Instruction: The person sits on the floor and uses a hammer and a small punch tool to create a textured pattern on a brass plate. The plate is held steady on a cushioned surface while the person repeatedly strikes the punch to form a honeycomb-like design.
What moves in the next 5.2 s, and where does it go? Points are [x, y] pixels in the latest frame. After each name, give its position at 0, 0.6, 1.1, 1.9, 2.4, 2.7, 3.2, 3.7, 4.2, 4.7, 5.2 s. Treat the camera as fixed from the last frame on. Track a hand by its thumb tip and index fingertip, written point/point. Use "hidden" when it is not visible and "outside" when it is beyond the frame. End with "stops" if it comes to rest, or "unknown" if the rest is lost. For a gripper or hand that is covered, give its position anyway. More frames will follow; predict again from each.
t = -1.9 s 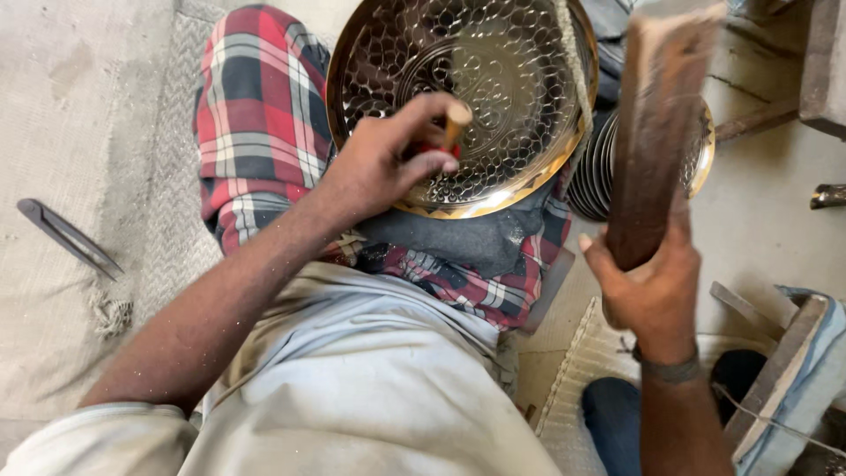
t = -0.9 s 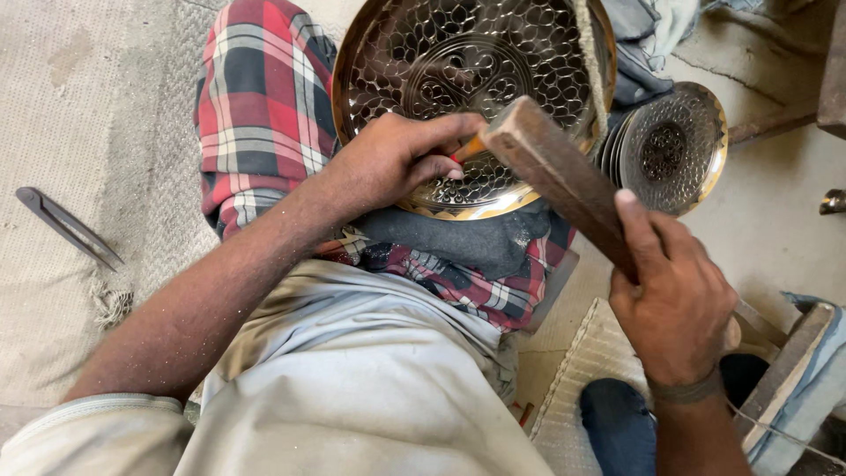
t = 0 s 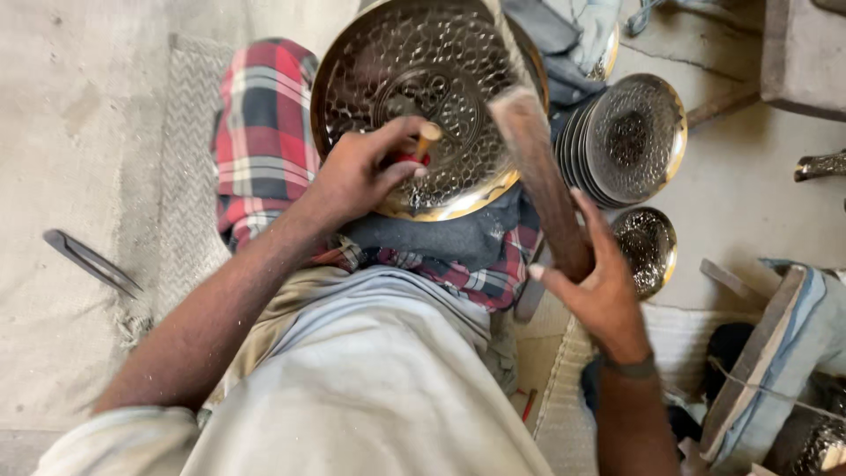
wooden mallet bar: [555, 205] [539, 264] [518, 267] [545, 263] [560, 272] [559, 216] [586, 145] [511, 194] [538, 183] [507, 202] [517, 219]
orange and red punch tool: [422, 147] [443, 186] [440, 189] [444, 193] [448, 202] [434, 124] [386, 148] [412, 171] stops
left hand: [425, 175]/[431, 132] [433, 206]/[456, 167] [431, 205]/[457, 169] [431, 206]/[460, 174] [430, 214]/[468, 190] [426, 157]/[438, 109] [400, 177]/[390, 124] [408, 192]/[416, 149] [409, 192]/[419, 151] stops
right hand: [545, 278]/[579, 211] [526, 298]/[539, 269] [519, 297]/[533, 273] [514, 295]/[523, 276] [513, 300]/[525, 266] [499, 250]/[545, 230] [524, 186]/[592, 158] [518, 242]/[551, 185] [522, 240]/[548, 174] [526, 252]/[547, 186] [534, 261]/[550, 194]

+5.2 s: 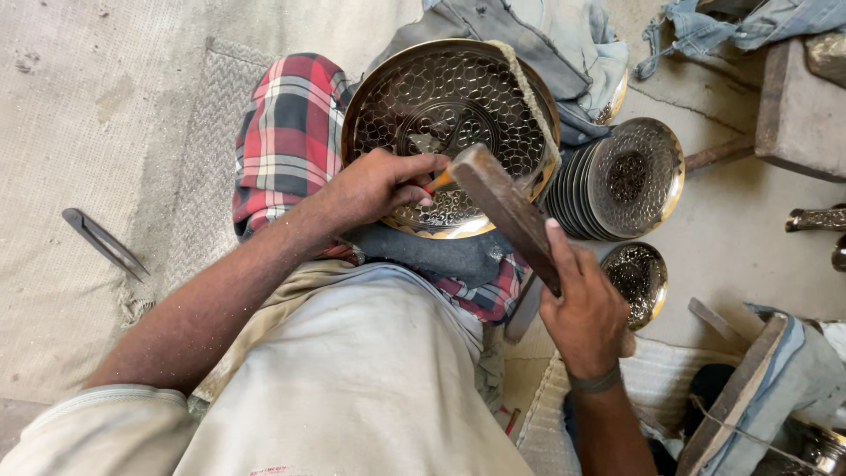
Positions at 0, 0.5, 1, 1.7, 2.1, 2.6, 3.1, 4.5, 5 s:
wooden mallet bar: [533, 238] [547, 211] [520, 203] [539, 212] [530, 203] [534, 214] [518, 189] [536, 189] [519, 183]
orange and red punch tool: [438, 182] [435, 176] [420, 174] [421, 176] [425, 175] [424, 175] [413, 170] [407, 177] [396, 168]
left hand: [429, 196]/[452, 161] [433, 194]/[448, 156] [421, 196]/[424, 155] [419, 192]/[423, 152] [422, 195]/[425, 153] [423, 197]/[428, 157] [415, 186]/[416, 148] [411, 193]/[402, 151] [408, 181]/[395, 143]
right hand: [544, 281]/[569, 220] [547, 255]/[585, 202] [527, 257]/[552, 194] [549, 241]/[555, 168] [544, 243]/[555, 172] [543, 249]/[556, 178] [538, 243]/[551, 179] [545, 211]/[521, 145] [532, 222]/[531, 153]

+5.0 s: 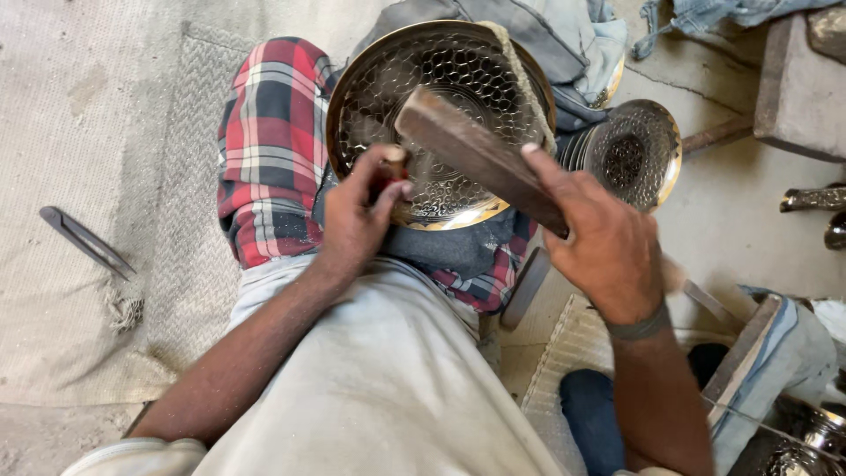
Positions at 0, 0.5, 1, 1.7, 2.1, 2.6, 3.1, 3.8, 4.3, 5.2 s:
wooden mallet bar: [526, 185] [576, 193] [529, 213] [527, 209] [529, 211] [578, 234] [537, 271] [529, 287] [540, 288] [541, 288]
orange and red punch tool: [395, 168] [424, 171] [425, 175] [429, 174] [428, 176] [266, 114] [382, 165] [472, 226] stops
left hand: [408, 182]/[394, 142] [424, 194]/[427, 152] [424, 194]/[431, 150] [424, 194]/[433, 151] [422, 188]/[435, 153] [298, 139]/[263, 88] [407, 183]/[382, 157] [453, 237]/[494, 221] stops
right hand: [540, 225]/[540, 155] [537, 231]/[566, 192] [538, 245]/[558, 186] [535, 248]/[556, 191] [539, 243]/[563, 193] [536, 269]/[567, 241] [501, 298]/[531, 276] [509, 306]/[545, 288] [514, 310]/[546, 291] [515, 309]/[546, 288]

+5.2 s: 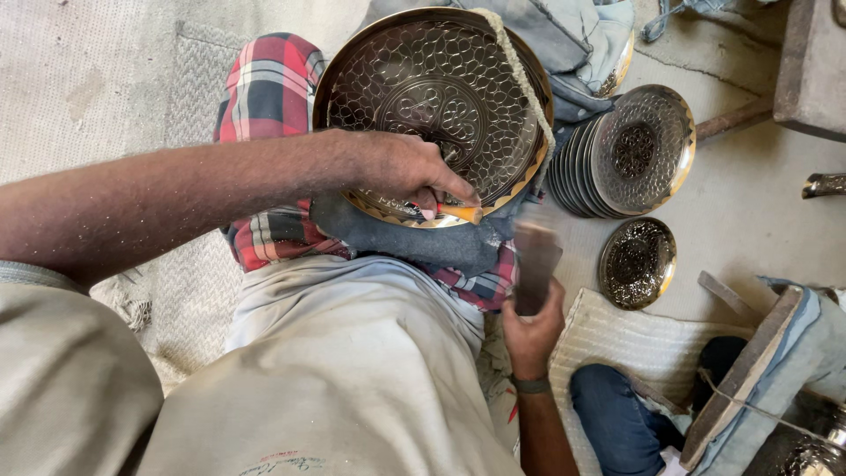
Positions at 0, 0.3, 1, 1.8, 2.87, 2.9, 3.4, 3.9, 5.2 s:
wooden mallet bar: [534, 275] [513, 274] [492, 283] [541, 252] [532, 257] [543, 255] [584, 284] [552, 140] [560, 224]
orange and red punch tool: [453, 210] [452, 213] [443, 224] [458, 196] [456, 199] [454, 200] [453, 206] [438, 83] [469, 152]
left hand: [438, 218]/[482, 207] [435, 218]/[479, 210] [434, 220]/[468, 225] [445, 211]/[480, 180] [442, 212]/[479, 188] [442, 212]/[478, 188] [433, 217]/[476, 202] [432, 109]/[443, 58] [459, 170]/[491, 133]
right hand: [509, 298]/[539, 275] [505, 302]/[538, 278] [487, 306]/[512, 287] [528, 285]/[562, 250] [529, 291]/[560, 258] [531, 290]/[563, 259] [518, 287]/[555, 278] [500, 192]/[552, 161] [558, 259]/[603, 214]

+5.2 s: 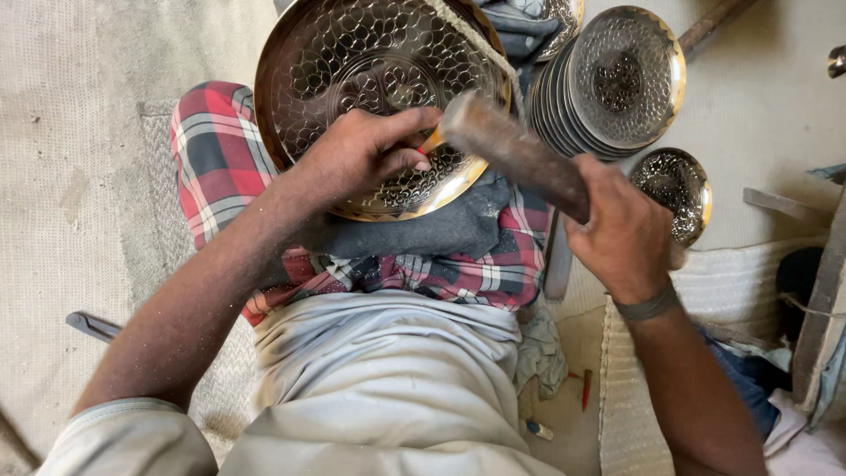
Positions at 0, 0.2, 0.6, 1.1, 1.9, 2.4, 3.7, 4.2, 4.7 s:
wooden mallet bar: [549, 178] [567, 165] [570, 165] [544, 174] [548, 140] [574, 136] [605, 149] [508, 114] [498, 103]
orange and red punch tool: [431, 143] [433, 140] [436, 140] [434, 137] [407, 145] [411, 144] [353, 156] stops
left hand: [427, 164]/[445, 117] [429, 165]/[446, 119] [430, 165]/[450, 119] [430, 159]/[451, 114] [412, 170]/[406, 117] [412, 170]/[410, 116] [374, 171]/[341, 138] stops
right hand: [560, 213]/[587, 153] [559, 215]/[583, 160] [559, 221]/[585, 169] [561, 221]/[580, 176] [568, 175]/[581, 110] [565, 190]/[583, 127] [487, 163]/[551, 113] [520, 143]/[476, 59] [530, 152]/[487, 70]

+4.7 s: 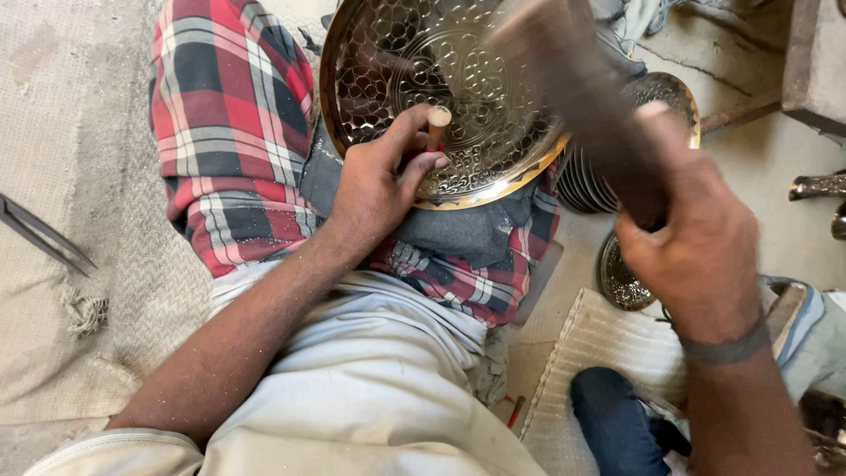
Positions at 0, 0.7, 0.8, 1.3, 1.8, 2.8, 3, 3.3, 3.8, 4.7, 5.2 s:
wooden mallet bar: [621, 145] [608, 157] [613, 182] [639, 254] [593, 269] [576, 255] [587, 260] [667, 293] [579, 231] [656, 205] [629, 221]
orange and red punch tool: [435, 135] [437, 135] [437, 143] [500, 147] [512, 195] [506, 197] [505, 198] [511, 191] [481, 162] stops
left hand: [442, 160]/[434, 108] [440, 161]/[436, 113] [441, 162]/[438, 113] [495, 172]/[520, 126] [488, 205]/[539, 185] [485, 206]/[540, 194] [487, 203]/[540, 198] [486, 202]/[535, 185] [473, 187]/[485, 133] [480, 183]/[500, 131] [477, 186]/[497, 135]
right hand: [621, 201]/[640, 112] [626, 218]/[627, 128] [625, 208]/[622, 123] [577, 280]/[619, 253] [549, 293]/[597, 268] [557, 289]/[597, 263] [556, 287]/[594, 269] [569, 287]/[594, 277] [581, 274]/[618, 229] [630, 255]/[688, 206] [637, 251]/[666, 205]

